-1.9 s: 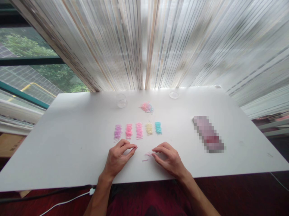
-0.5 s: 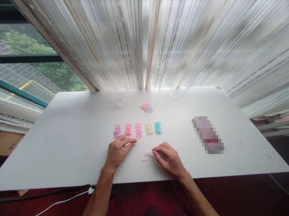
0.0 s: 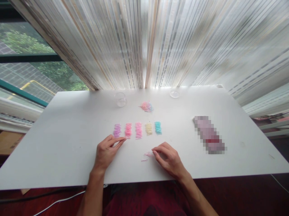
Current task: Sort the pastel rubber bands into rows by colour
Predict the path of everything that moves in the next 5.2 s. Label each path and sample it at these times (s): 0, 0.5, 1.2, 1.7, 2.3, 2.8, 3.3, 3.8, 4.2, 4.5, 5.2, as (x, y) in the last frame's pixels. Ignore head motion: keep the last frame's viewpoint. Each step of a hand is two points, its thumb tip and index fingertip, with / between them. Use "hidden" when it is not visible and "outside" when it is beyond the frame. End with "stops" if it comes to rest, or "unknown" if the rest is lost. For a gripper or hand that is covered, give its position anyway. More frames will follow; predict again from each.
left hand: (123, 140)/(125, 138) (111, 140)/(113, 137) (112, 140)/(113, 139) (144, 156)/(145, 154) (145, 155)/(146, 156) (145, 156)/(147, 155) (134, 143)/(137, 142) (125, 139)/(127, 137) (127, 140)/(129, 138) (136, 139)/(137, 138) (134, 139)/(135, 137)

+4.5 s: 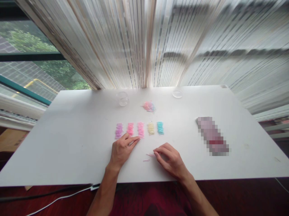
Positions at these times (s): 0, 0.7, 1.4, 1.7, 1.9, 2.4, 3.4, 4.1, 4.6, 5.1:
small pink rubber band: (146, 161) (146, 161) (146, 161) (146, 161) (146, 161) (146, 161) (146, 161) (148, 155) (149, 154) (144, 148)
left hand: (138, 139)/(139, 137) (136, 139)/(137, 136) (148, 155)/(151, 150) (148, 154)/(151, 153) (147, 154)/(149, 154) (127, 140)/(128, 139) (140, 156)/(142, 152) (146, 154)/(149, 154) (147, 154)/(149, 153) (141, 148)/(143, 147)

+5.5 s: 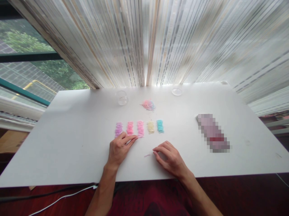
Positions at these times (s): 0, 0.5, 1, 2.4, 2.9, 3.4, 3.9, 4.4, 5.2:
small purple rubber band: (147, 155) (147, 155) (147, 155) (146, 154) (146, 153) (146, 152) (144, 151) (129, 136) (115, 136)
left hand: (136, 138)/(136, 136) (135, 138)/(136, 136) (111, 138)/(112, 135) (143, 154)/(145, 155) (143, 155)/(147, 155) (143, 153)/(146, 153) (143, 152)/(145, 153) (127, 137)/(128, 136) (113, 136)/(114, 134)

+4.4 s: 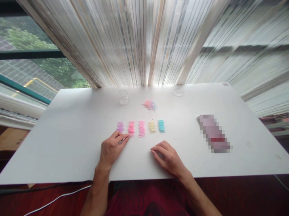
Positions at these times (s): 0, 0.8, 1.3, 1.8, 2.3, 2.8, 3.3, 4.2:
small purple rubber band: (130, 136) (117, 135) (119, 138) (120, 137) hidden hidden hidden hidden
left hand: (128, 136)/(129, 135) (114, 135)/(115, 133) (116, 137)/(116, 134) (116, 137)/(116, 137) (116, 137)/(116, 137) (116, 138)/(116, 138) (116, 137)/(117, 137) (118, 131)/(118, 131)

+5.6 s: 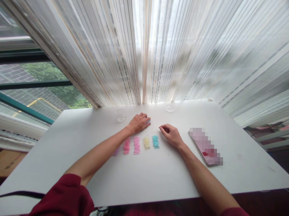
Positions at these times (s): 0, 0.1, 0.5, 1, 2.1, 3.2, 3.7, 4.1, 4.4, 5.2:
pile of mixed pastel rubber bands: (146, 122) (146, 122) (146, 123) (144, 124) (138, 118) (145, 166) (145, 168) stops
left hand: (150, 124)/(149, 121) (150, 124)/(149, 120) (153, 126)/(148, 118) (151, 122)/(150, 121) (144, 116)/(142, 116) (151, 169)/(146, 165) (145, 163)/(147, 162) (139, 157)/(141, 157) (137, 152)/(139, 156) (122, 162)/(124, 163)
right hand: (160, 128)/(159, 130) (160, 128)/(159, 130) (160, 128)/(159, 130) (160, 128)/(159, 130) (160, 128)/(159, 130) (160, 129)/(159, 130) (160, 129)/(159, 130) (160, 129)/(160, 130) (160, 128)/(160, 129) (133, 122)/(134, 119)

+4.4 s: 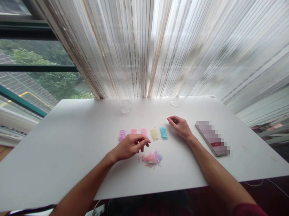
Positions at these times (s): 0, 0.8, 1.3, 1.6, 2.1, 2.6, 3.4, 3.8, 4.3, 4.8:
left hand: (148, 141)/(149, 146) (130, 152)/(132, 155) (135, 156)/(135, 159) (143, 158)/(144, 160) (137, 160)/(139, 155) (139, 164)/(140, 158) (144, 164)/(148, 160) (148, 163)/(152, 161) (145, 161)/(147, 160) (147, 159)/(148, 155)
right hand: (168, 119)/(167, 121) (138, 115)/(138, 112) (159, 137)/(155, 138) (161, 150)/(157, 153) (157, 153)/(154, 154) (157, 157)/(153, 157) (155, 161)/(151, 156) (155, 158)/(153, 159) (155, 155)/(154, 157) (157, 153)/(155, 155)

